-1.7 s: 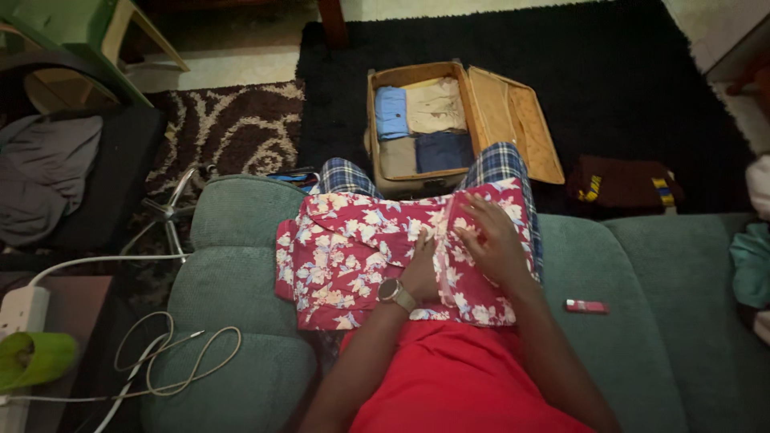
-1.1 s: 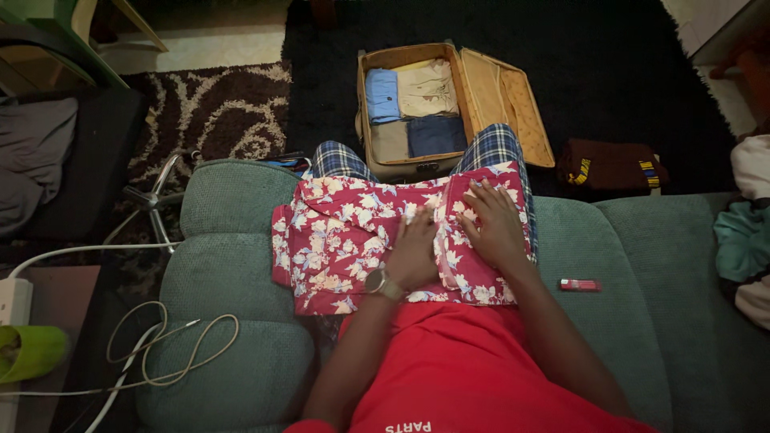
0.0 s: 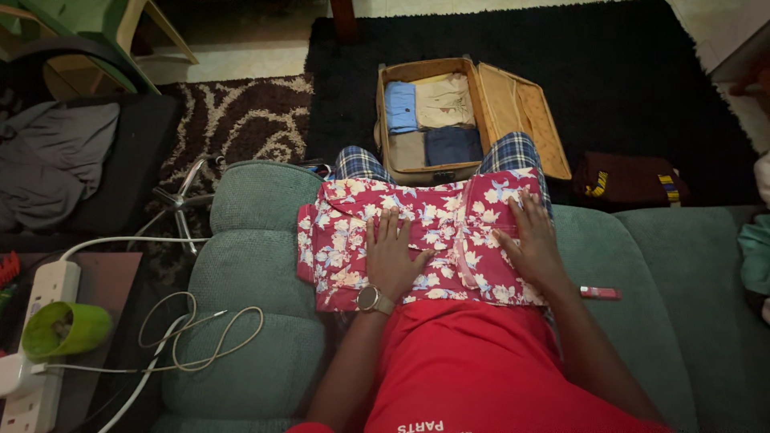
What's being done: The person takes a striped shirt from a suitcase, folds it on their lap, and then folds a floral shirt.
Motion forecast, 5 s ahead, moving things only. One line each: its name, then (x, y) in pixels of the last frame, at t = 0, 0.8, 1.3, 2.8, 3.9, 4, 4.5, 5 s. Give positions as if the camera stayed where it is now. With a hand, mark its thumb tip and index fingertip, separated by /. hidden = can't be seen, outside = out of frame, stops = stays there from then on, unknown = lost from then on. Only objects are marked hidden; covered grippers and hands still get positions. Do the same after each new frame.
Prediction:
red floral shirt: (421, 243) (427, 243) (426, 237) (427, 236) (392, 234) (383, 233) (375, 257) (376, 259)
left hand: (433, 251)/(406, 216) (434, 253)/(408, 219) (434, 249)/(408, 218) (550, 234)/(522, 183) (358, 207)/(406, 181) (345, 212)/(393, 184) (313, 232)/(358, 203) (303, 243)/(345, 217)
right hand: (496, 232)/(513, 197) (476, 218)/(498, 183) (474, 225)/(490, 190) (548, 211)/(552, 193) (414, 200)/(418, 166) (416, 204)/(421, 170) (401, 246)/(409, 207) (384, 253)/(394, 210)

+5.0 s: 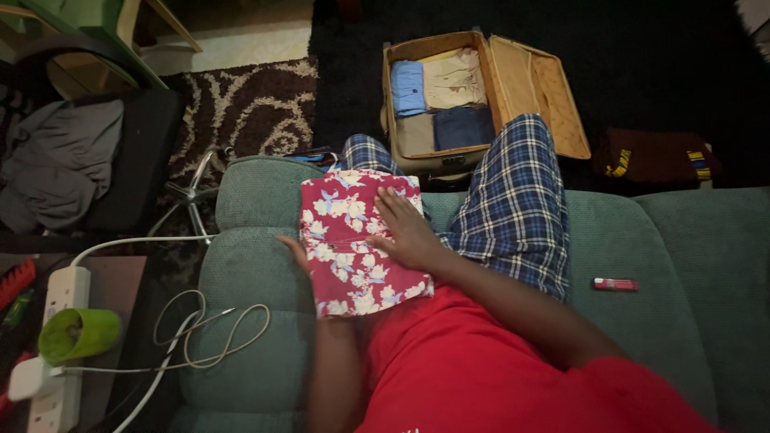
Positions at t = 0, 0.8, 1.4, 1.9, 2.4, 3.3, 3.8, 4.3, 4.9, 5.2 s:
red floral shirt: (361, 244) (361, 250) (365, 241) (368, 239) (363, 243) (398, 240) (407, 246) stops
left hand: (287, 231)/(329, 204) (321, 224)/(307, 214) (324, 237)/(290, 220) (334, 236)/(302, 230) (326, 231)/(303, 211) (435, 196)/(396, 154) (374, 205)/(353, 187) (335, 224)/(330, 211) (345, 224)/(335, 213) (348, 226)/(342, 212)
right hand: (369, 238)/(378, 194) (353, 254)/(358, 204) (336, 286)/(331, 236) (339, 283)/(333, 237) (338, 264)/(337, 221) (426, 202)/(396, 205) (445, 163)/(417, 167) (432, 187)/(431, 182) (450, 184)/(449, 185) (465, 188)/(462, 187)

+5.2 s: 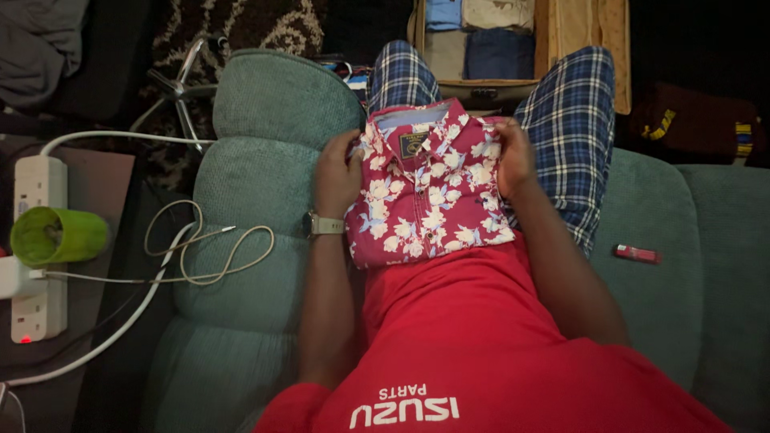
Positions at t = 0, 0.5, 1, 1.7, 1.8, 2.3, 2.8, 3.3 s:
red floral shirt: (427, 186) (424, 192) (423, 190) (421, 200) (420, 197) (460, 155) (499, 50) (454, 8)
left hand: (360, 151)/(355, 133) (364, 145)/(356, 142) (359, 165)/(365, 154) (364, 206)/(386, 185) (362, 209)/(386, 188) (391, 133)/(405, 118) (439, 21)/(453, 9) outside
right hand: (499, 125)/(495, 123) (479, 139)/(477, 138) (474, 146)/(476, 135) (457, 173)/(459, 166) (456, 177)/(460, 167) (512, 153)/(519, 126) (552, 50)/(555, 27) outside

